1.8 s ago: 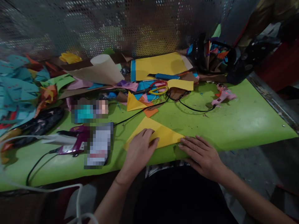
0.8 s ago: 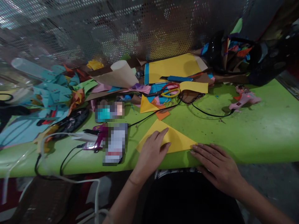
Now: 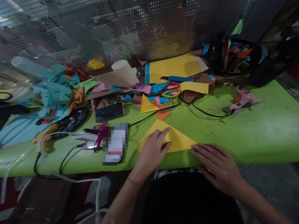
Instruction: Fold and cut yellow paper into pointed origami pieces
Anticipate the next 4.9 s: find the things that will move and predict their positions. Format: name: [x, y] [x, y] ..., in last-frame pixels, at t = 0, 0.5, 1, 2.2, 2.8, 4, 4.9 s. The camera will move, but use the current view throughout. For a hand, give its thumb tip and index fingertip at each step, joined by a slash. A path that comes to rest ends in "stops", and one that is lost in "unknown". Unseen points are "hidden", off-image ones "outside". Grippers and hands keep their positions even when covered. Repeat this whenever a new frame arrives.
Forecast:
yellow paper sheet: [171, 138] [171, 137] [164, 133] [163, 134] [162, 140] [173, 151] [178, 146]
left hand: [168, 142]/[169, 129] [168, 143]/[169, 129] [171, 150]/[180, 141] [181, 165]/[185, 147] [149, 167]/[150, 151] [164, 167]/[170, 161] [129, 141]/[125, 122]
right hand: [201, 165]/[192, 153] [200, 164]/[192, 152] [199, 164]/[190, 151] [196, 167]/[191, 151] [194, 164]/[191, 150] [197, 185]/[181, 182] [199, 155]/[183, 148]

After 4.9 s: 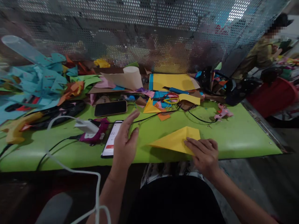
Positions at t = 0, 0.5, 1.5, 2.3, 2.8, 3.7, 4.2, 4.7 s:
yellow paper sheet: [178, 141] [175, 142] [171, 144] [168, 140] [168, 139] [165, 136] stops
left hand: [142, 130]/[143, 113] [162, 152]/[173, 148] [153, 159]/[164, 152] [156, 164]/[161, 152] [158, 164]/[164, 150] [182, 168]/[181, 147] [177, 167]/[179, 148] [171, 149]/[173, 144]
right hand: [194, 148]/[183, 141] [190, 153]/[180, 146] [195, 142]/[185, 140] [184, 137]/[192, 141] [183, 137]/[191, 140] [186, 133]/[186, 131] [189, 149]/[180, 142] [190, 123]/[186, 121]

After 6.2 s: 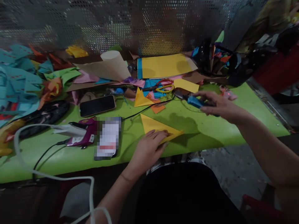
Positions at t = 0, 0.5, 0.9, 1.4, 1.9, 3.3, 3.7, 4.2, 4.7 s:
blue utility knife: [195, 101] [201, 130] [202, 131] [201, 132] [201, 133] [188, 143] [185, 145] [173, 147] [165, 157]
left hand: [166, 142]/[169, 137] [164, 138]/[165, 135] [163, 134]/[166, 128] [166, 141]/[177, 133] [176, 152]/[180, 134] [164, 141]/[173, 134] [158, 140]/[174, 133] [158, 140]/[174, 134] [159, 137]/[172, 132]
right hand: [199, 108]/[193, 97] [203, 132]/[194, 125] [204, 132]/[195, 126] [204, 132]/[194, 127] [205, 135]/[195, 128] [194, 147]/[187, 137] [192, 149]/[185, 138] [180, 151]/[173, 141] [173, 160]/[165, 150]

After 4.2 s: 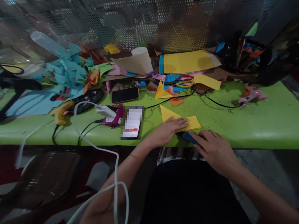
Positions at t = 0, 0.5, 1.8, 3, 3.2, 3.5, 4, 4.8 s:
yellow paper sheet: [178, 117] [179, 120] [180, 123] [186, 103] [189, 102] [187, 107] [186, 110] [193, 127]
blue utility knife: [190, 138] [181, 145] [192, 73] stops
left hand: [174, 129]/[191, 126] [176, 127]/[190, 124] [175, 124]/[176, 114] [182, 106]/[179, 100] [184, 120]/[179, 98] [177, 113]/[180, 108] [181, 118]/[177, 109] [185, 144]/[191, 137]
right hand: [195, 143]/[189, 133] [188, 150]/[180, 140] [189, 123]/[186, 117] [192, 102]/[195, 107] [194, 101]/[200, 105] [199, 103]/[201, 105] [205, 123]/[188, 116] [215, 135]/[204, 133]

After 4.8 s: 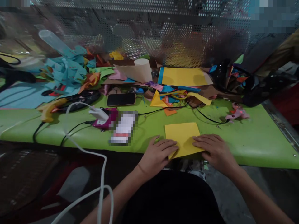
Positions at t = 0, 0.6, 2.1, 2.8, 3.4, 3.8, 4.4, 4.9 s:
yellow paper sheet: [183, 139] [182, 132] [183, 133] [183, 131] [182, 132] [177, 133] [176, 131] [176, 134]
left hand: [173, 155]/[180, 148] [167, 134]/[166, 129] [173, 139]/[180, 134] [181, 154]/[181, 140] [164, 154]/[169, 141] [164, 143]/[165, 130] [165, 141]/[168, 127] [165, 141]/[170, 129]
right hand: [202, 148]/[192, 145] [193, 129]/[198, 134] [195, 132]/[192, 130] [187, 154]/[181, 142] [199, 147]/[194, 138] [181, 139]/[176, 121] [180, 139]/[174, 120] [180, 139]/[175, 128]

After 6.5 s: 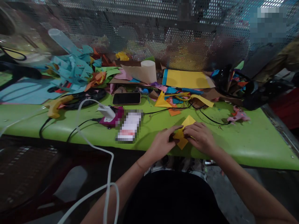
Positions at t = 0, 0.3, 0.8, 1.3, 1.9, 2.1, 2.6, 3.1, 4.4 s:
yellow paper sheet: [183, 133] [185, 131] [190, 137] [187, 133] stops
left hand: [176, 140]/[183, 127] [172, 143]/[179, 132] [175, 145]/[180, 146] [176, 139]/[176, 140] [174, 133]/[176, 126] [174, 133]/[176, 130] [174, 132]/[176, 130] [175, 132]/[178, 128] [175, 150]/[183, 139]
right hand: [185, 134]/[185, 136] [194, 135]/[192, 138] [205, 142]/[198, 141] [204, 142]/[200, 142] [201, 135]/[196, 133] [201, 134]/[196, 133] [201, 133]/[195, 133] [200, 134]/[195, 132] [199, 153]/[195, 142]

